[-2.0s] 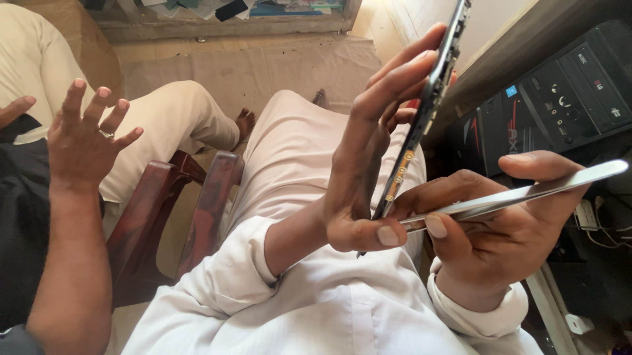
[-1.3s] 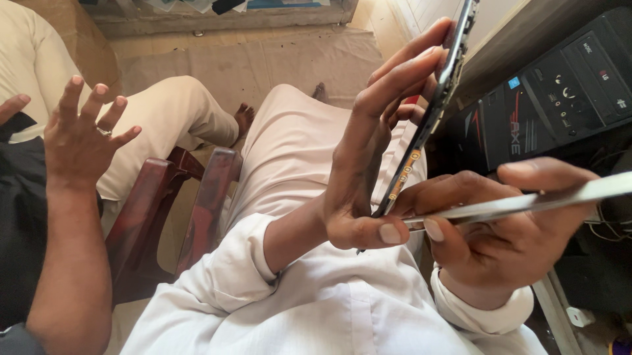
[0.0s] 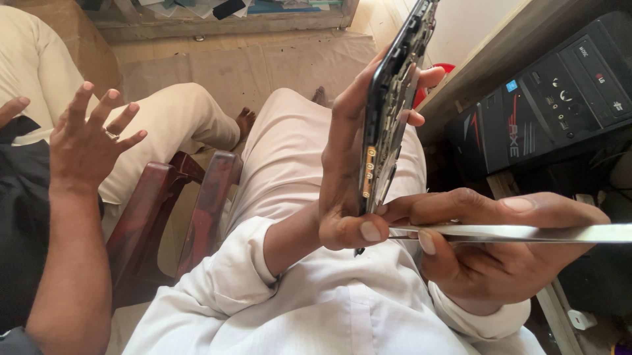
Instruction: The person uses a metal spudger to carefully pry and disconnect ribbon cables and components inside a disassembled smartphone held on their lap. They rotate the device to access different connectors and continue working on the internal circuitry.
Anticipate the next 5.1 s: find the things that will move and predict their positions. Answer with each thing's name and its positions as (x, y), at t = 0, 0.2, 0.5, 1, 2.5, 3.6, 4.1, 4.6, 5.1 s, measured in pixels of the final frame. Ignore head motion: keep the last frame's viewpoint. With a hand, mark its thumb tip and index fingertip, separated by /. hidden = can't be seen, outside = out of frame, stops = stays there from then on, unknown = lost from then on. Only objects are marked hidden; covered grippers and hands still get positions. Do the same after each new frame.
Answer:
metal tweezers (spudger): (513, 234) (514, 237) (514, 242) (513, 225) (519, 237) (512, 251) (510, 279) (516, 254) (512, 245)
right hand: (420, 216)/(440, 190) (424, 213)/(437, 193) (421, 213)/(469, 182) (430, 205)/(494, 182) (424, 216)/(447, 191) (415, 225)/(483, 204) (404, 238)/(474, 222) (415, 233)/(482, 208) (422, 225)/(485, 205)

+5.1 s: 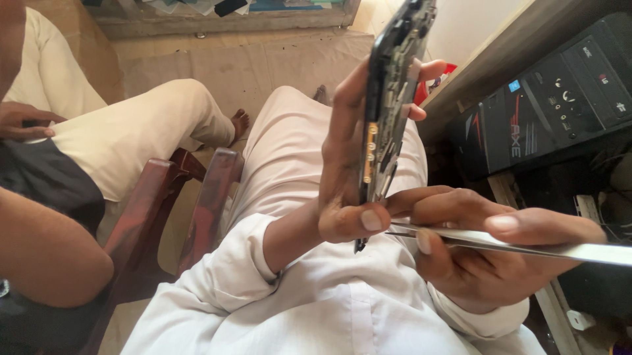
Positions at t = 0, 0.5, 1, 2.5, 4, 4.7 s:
opened black smartphone with exposed circuitry: (391, 106) (393, 107) (403, 109) (410, 111) (387, 113) (379, 113)
metal tweezers (spudger): (513, 245) (516, 245) (517, 240) (515, 229) (508, 253) (399, 237)
left hand: (379, 211)/(379, 55) (380, 212)/(381, 55) (386, 219)/(389, 56) (387, 221)/(396, 56) (381, 207)/(394, 59) (383, 210)/(390, 74)
right hand: (423, 224)/(487, 205) (437, 222)/(501, 200) (431, 218)/(484, 196) (433, 208)/(485, 196) (410, 254)/(413, 229) (378, 215)/(384, 192)

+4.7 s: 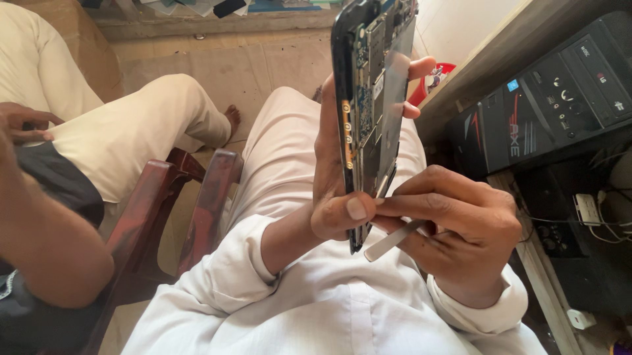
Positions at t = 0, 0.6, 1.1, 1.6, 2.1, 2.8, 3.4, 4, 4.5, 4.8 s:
opened black smartphone with exposed circuitry: (375, 113) (368, 113) (338, 109) (346, 108) (320, 106) (303, 106) (303, 105) (308, 104) (321, 107) (326, 108)
metal tweezers (spudger): (397, 238) (392, 240) (362, 263) (382, 221) (374, 218) (373, 280) (351, 288) (400, 262) (409, 242) (404, 253)
left hand: (379, 210)/(386, 75) (364, 200)/(383, 108) (345, 202)/(366, 83) (334, 206)/(368, 101) (329, 209)/(348, 148) (326, 211)/(334, 174) (317, 211)/(343, 182) (326, 209)/(344, 187) (335, 220)/(353, 67) (337, 218)/(354, 75)
right hand: (376, 215)/(381, 192) (377, 216)/(377, 199) (348, 217)/(370, 205) (362, 221)/(370, 204) (363, 211)/(369, 200) (352, 222)/(362, 214) (356, 218)/(354, 211) (349, 215)/(358, 200) (353, 212)/(361, 202) (352, 210)/(365, 203)

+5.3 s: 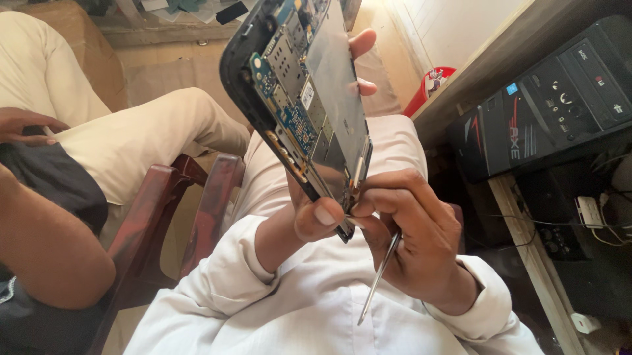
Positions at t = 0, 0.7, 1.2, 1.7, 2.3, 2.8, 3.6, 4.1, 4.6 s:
opened black smartphone with exposed circuitry: (316, 106) (314, 106) (333, 111) (322, 110) (320, 112) (333, 112) (332, 113) (317, 114) (319, 114)
metal tweezers (spudger): (381, 272) (403, 251) (397, 227) (399, 259) (388, 282) (398, 239) (369, 249) (393, 249) (386, 262)
left hand: (332, 208)/(346, 196) (331, 212)/(348, 155) (350, 226)/(332, 70) (341, 217)/(316, 57) (336, 222)/(317, 57) (341, 223)/(345, 81) (343, 220)/(319, 71) (333, 221)/(322, 57) (338, 217)/(331, 65)
right hand: (349, 208)/(363, 204) (349, 220)/(361, 202) (383, 222)/(370, 208) (359, 215)/(363, 206) (353, 219)/(363, 209) (356, 217)/(364, 207) (360, 209)/(363, 199) (349, 217)/(362, 198) (348, 217)/(356, 206)

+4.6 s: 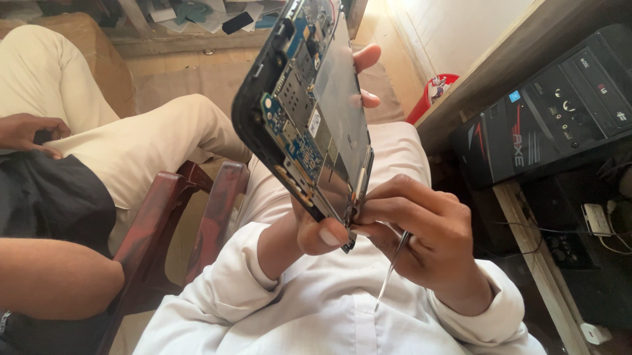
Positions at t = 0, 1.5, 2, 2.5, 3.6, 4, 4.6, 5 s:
opened black smartphone with exposed circuitry: (323, 122) (356, 125) (378, 138) (406, 131) (368, 204) (366, 205) stops
metal tweezers (spudger): (392, 268) hidden hidden hidden (391, 202) (383, 191) (378, 192) (373, 195)
left hand: (343, 224)/(334, 74) (294, 129)/(338, 111) (306, 122)/(333, 136) (350, 103)/(362, 116) (347, 168)/(356, 179) (340, 187)/(338, 179) (335, 187)/(335, 184) (335, 187)/(335, 184)

